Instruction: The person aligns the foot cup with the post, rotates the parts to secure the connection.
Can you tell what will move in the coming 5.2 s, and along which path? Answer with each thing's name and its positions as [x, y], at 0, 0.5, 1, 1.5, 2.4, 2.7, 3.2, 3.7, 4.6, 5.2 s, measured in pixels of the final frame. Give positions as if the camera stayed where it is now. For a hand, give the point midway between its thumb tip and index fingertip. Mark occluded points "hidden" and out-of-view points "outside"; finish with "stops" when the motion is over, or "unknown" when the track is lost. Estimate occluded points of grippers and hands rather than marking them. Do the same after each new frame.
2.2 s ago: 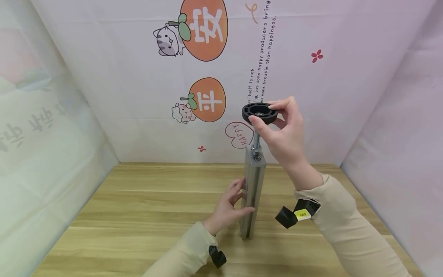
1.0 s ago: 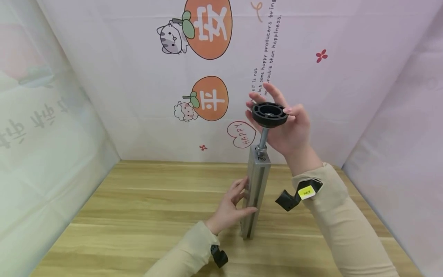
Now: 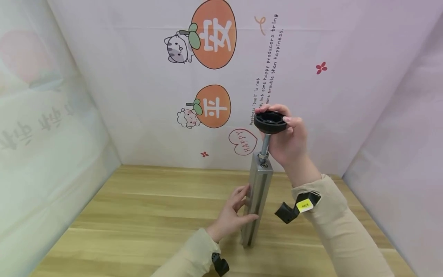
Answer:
right hand: [280, 114] [276, 115] [268, 122] [262, 120] [282, 117] [282, 121] [282, 118] [283, 114] [276, 116] [271, 119]

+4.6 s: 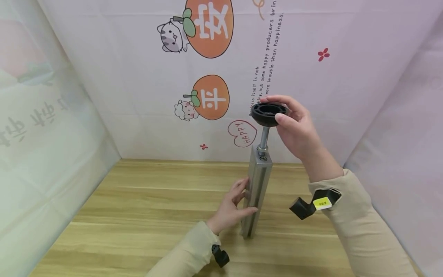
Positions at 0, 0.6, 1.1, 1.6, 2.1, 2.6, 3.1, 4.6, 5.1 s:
right hand: [275, 107] [270, 111] [271, 110] [287, 104] [283, 108] [284, 108] [279, 109] [263, 106] [278, 95]

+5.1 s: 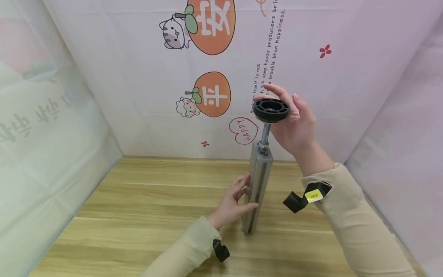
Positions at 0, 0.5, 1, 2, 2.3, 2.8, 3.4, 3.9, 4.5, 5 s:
right hand: [280, 91] [279, 96] [284, 97] [274, 109] [269, 110] [262, 108] [275, 100] [278, 99] [284, 99] [286, 103]

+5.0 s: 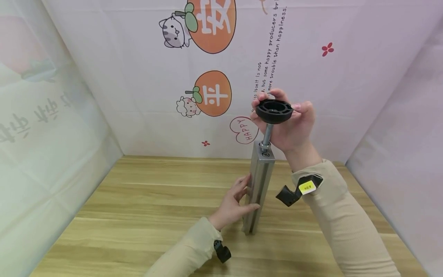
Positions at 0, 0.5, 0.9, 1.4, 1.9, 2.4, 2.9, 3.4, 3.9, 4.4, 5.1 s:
right hand: [288, 102] [285, 106] [278, 106] [269, 111] [264, 110] [282, 101] [279, 99] [282, 104] [284, 103] [282, 107] [280, 110]

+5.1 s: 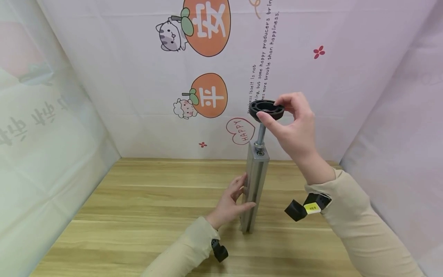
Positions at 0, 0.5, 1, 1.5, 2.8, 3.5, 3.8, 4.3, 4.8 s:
right hand: [272, 110] [273, 109] [274, 103] [279, 105] [263, 104] [272, 99] stops

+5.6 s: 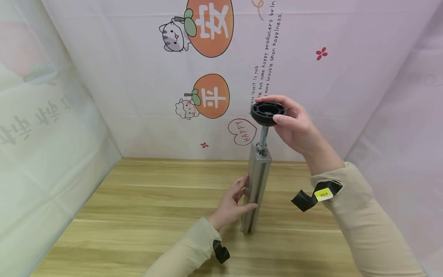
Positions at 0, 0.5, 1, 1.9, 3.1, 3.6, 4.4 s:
right hand: [273, 108] [268, 110] [265, 110] [278, 106] [279, 103] [278, 101] [275, 101]

